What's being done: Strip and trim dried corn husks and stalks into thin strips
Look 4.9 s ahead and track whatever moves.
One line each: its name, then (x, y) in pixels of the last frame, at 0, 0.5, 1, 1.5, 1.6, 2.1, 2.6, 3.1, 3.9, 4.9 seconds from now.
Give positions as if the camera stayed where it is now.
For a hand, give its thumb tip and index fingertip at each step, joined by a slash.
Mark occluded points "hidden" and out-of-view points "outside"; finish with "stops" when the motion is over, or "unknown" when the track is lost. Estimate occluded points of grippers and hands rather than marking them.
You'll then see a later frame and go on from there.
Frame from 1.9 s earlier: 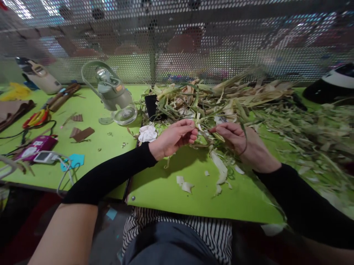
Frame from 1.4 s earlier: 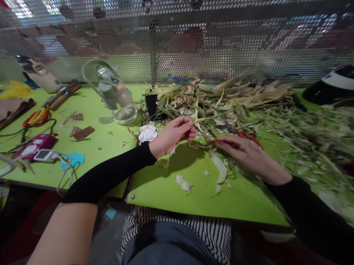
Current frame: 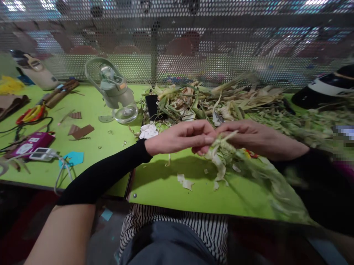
bunch of thin corn husk strips: (220, 149) (193, 129) (198, 133) (219, 155) (223, 159) (194, 133) (200, 132) (204, 137) (203, 144) (187, 145)
left hand: (212, 138)/(209, 143) (189, 124)/(187, 126) (193, 127)/(190, 131) (205, 154)/(202, 158) (213, 156)/(209, 159) (190, 122)/(188, 126) (196, 130)/(193, 133) (197, 137)/(192, 142) (197, 139)/(202, 138) (190, 145)/(186, 144)
right hand: (211, 135)/(208, 142) (191, 133)/(192, 144) (209, 136)/(213, 150) (230, 121)/(243, 139) (223, 123)/(237, 138) (204, 131)/(206, 140) (201, 128)/(206, 142) (203, 126)/(211, 139) (199, 133)/(207, 143) (204, 133)/(199, 139)

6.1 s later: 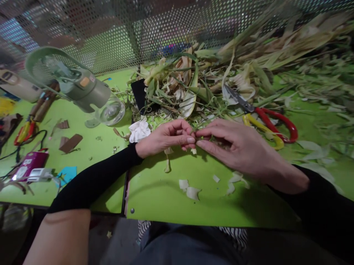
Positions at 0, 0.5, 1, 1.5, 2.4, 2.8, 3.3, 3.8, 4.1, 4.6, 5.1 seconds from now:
bunch of thin corn husk strips: (195, 144) (197, 141) (194, 137) (198, 139) (199, 139) (198, 138) (196, 140) (196, 143) (196, 142) (198, 141) (191, 148)
left hand: (200, 140)/(190, 138) (197, 137)/(188, 134) (193, 138)/(191, 132) (191, 138)/(195, 134) (192, 142)/(197, 133) (192, 142)/(196, 134) (190, 140)/(195, 132) (193, 141)/(198, 134) (190, 138)/(194, 131) (187, 133)/(186, 135) (200, 135)/(183, 144)
right hand: (195, 141)/(193, 142) (199, 136)/(201, 141) (198, 135)/(198, 136) (195, 138)/(192, 140) (195, 140)/(196, 139) (198, 138)/(200, 140) (197, 138)/(199, 143) (197, 142)/(204, 146) (201, 143)/(205, 147) (204, 137)/(211, 145) (198, 153)/(205, 157)

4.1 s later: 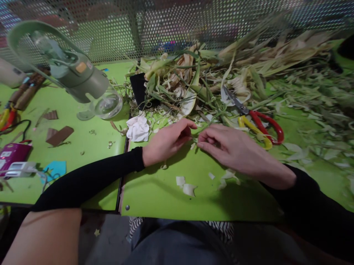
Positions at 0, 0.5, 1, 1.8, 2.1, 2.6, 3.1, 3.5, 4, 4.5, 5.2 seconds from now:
left hand: (189, 136)/(193, 129) (186, 130)/(185, 133) (201, 132)/(182, 141) (201, 125)/(189, 136) (204, 125)/(186, 137) (196, 138)/(191, 129) (191, 135)/(196, 132) (195, 134)/(194, 133) (196, 139)/(193, 138) (206, 135)/(196, 133) (188, 118)/(182, 121)
right hand: (199, 141)/(203, 146) (203, 135)/(208, 143) (198, 151)/(204, 155) (201, 139)/(202, 145) (195, 141)/(198, 147) (198, 131)/(197, 134) (194, 132)/(197, 136) (195, 130)/(200, 129) (195, 132)/(196, 137) (194, 132)/(197, 138) (198, 138)/(193, 144)

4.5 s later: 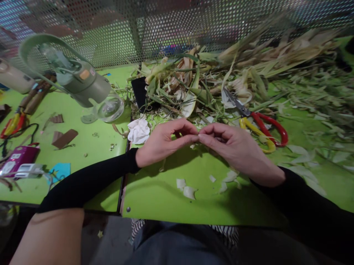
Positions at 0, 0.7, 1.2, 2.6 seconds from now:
bunch of thin corn husk strips: (196, 146) (192, 141) (206, 138) (219, 128)
left hand: (205, 138)/(195, 136) (187, 120)/(182, 124) (200, 143)/(197, 134) (214, 107)/(198, 111)
right hand: (193, 134)/(197, 141) (197, 141)/(193, 146) (204, 125)/(200, 127) (253, 128)/(275, 132)

